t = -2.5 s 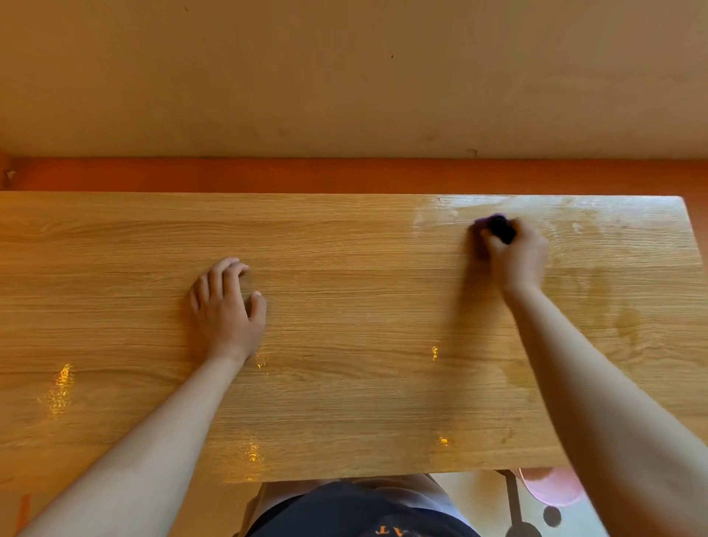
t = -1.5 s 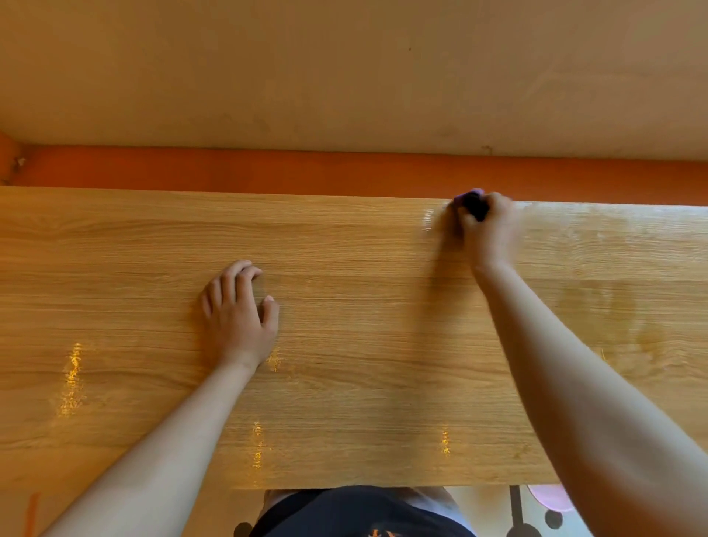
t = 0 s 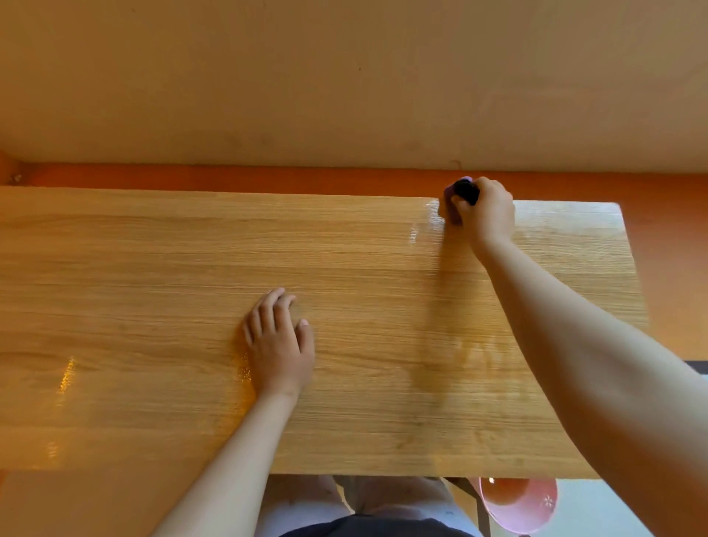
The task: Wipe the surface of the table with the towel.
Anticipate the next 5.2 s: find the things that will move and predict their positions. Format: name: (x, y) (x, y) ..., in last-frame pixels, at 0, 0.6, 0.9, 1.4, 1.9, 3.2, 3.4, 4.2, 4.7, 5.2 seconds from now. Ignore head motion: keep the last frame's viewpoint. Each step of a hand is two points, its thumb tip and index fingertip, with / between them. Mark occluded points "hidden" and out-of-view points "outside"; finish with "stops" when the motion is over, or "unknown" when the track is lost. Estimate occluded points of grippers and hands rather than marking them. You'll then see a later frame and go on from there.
purple towel with black trim: (460, 196) (419, 326) (425, 249) (412, 408) (435, 344) (485, 468) (409, 451) (424, 432) (589, 422) (540, 369)
right hand: (461, 195)/(469, 190) (423, 333)/(422, 321) (425, 252)/(427, 242) (413, 418)/(415, 401) (430, 348)/(441, 341) (484, 465)/(486, 477) (401, 451)/(410, 457) (417, 436)/(426, 431) (583, 419)/(592, 424) (533, 372)/(541, 367)

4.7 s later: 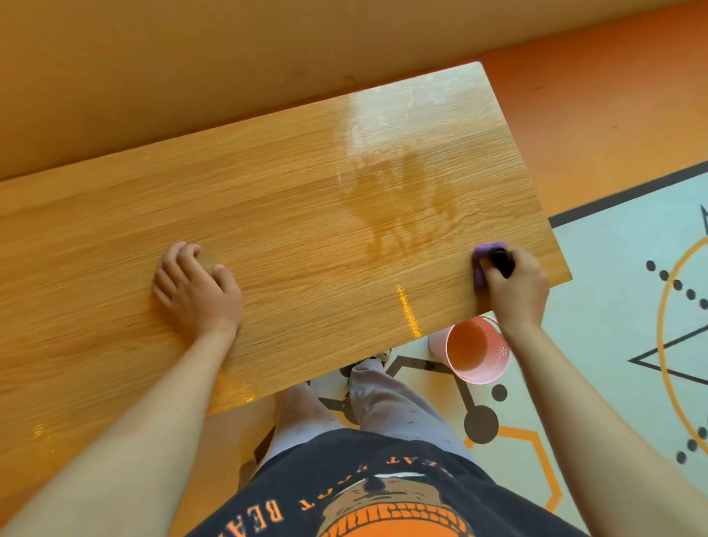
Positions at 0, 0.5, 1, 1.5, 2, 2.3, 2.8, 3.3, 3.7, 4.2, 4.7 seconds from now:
purple towel with black trim: (491, 262) (442, 233) (350, 245) (414, 218) (474, 182) (354, 203) (466, 155) (366, 141) (371, 137) (410, 98) (337, 94)
right hand: (486, 261)/(494, 263) (437, 237)/(444, 231) (346, 251)/(356, 247) (410, 224)/(421, 217) (466, 179)/(485, 179) (346, 211)/(363, 205) (461, 152)/(480, 151) (360, 142)/(375, 138) (365, 143)/(378, 135) (404, 98)/(419, 93) (333, 92)/(347, 86)

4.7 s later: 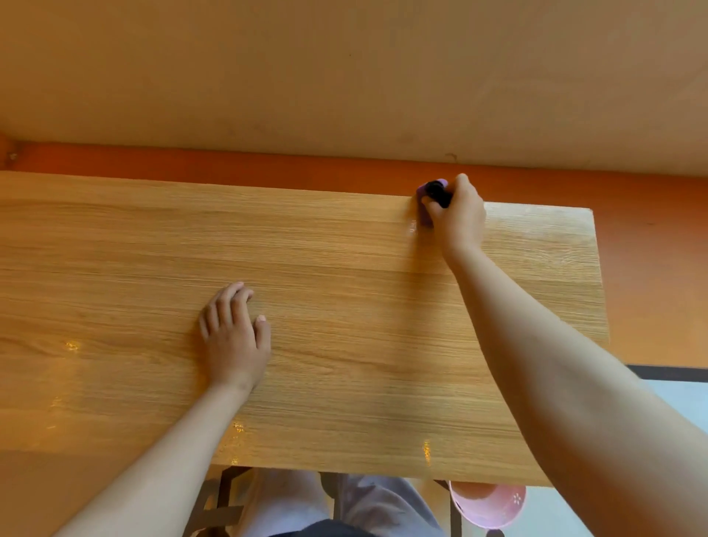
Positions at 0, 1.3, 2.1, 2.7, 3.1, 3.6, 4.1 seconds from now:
purple towel with black trim: (433, 198) (543, 384) (557, 484) (523, 470) (648, 474) (630, 434) (637, 376)
left hand: (257, 319)/(248, 299) (412, 328)/(408, 301) stops
right hand: (430, 196)/(446, 195) (550, 396)/(545, 380) (563, 507)/(564, 488) (521, 478)/(525, 467) (651, 475)/(654, 470) (628, 433)/(637, 439) (639, 375)/(646, 381)

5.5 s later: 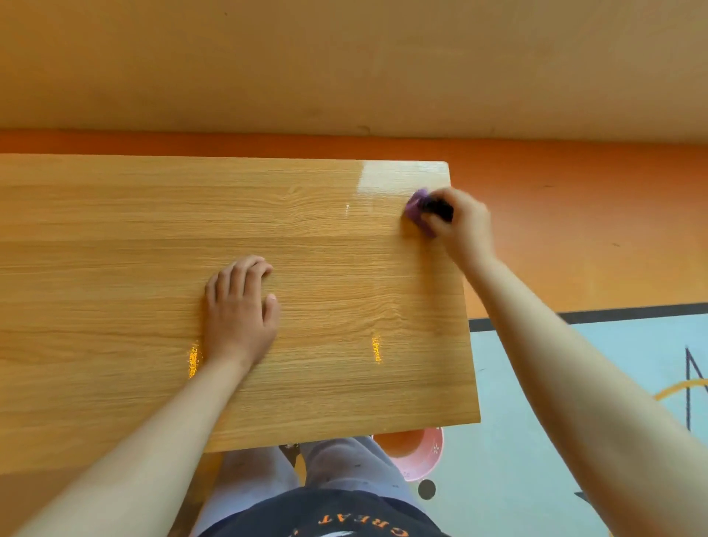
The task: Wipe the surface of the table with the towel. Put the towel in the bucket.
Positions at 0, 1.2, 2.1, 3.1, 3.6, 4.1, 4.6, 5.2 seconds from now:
purple towel with black trim: (426, 209) (445, 166) (389, 339) outside outside outside outside outside
left hand: (269, 299)/(265, 272) (269, 296)/(265, 271) (261, 298)/(269, 279) outside outside outside outside outside
right hand: (428, 219)/(427, 205) (452, 168)/(453, 156) (387, 338)/(394, 330) outside outside outside outside outside

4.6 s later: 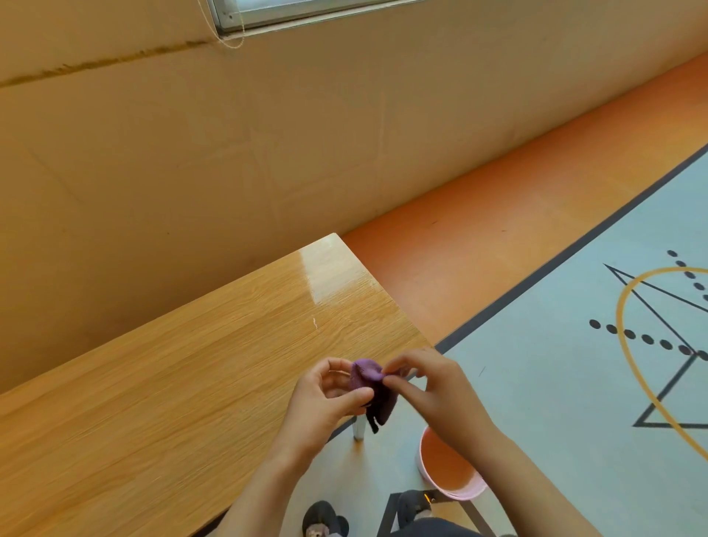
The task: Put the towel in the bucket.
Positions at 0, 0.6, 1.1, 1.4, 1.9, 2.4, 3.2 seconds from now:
purple towel with black trim: (374, 391) (367, 405) (437, 457) (512, 492) (495, 480) (420, 452) (421, 449)
left hand: (370, 393)/(360, 374) (379, 390)/(379, 392) (405, 418)/(398, 404) (498, 459)/(495, 464) (475, 459)/(476, 459) (410, 443)/(409, 440) (410, 441)/(411, 442)
right hand: (385, 379)/(383, 377) (407, 384)/(391, 414) (459, 447)/(434, 431) (529, 457)/(495, 455) (518, 465)/(510, 474) (434, 454)/(431, 448) (435, 456)/(434, 453)

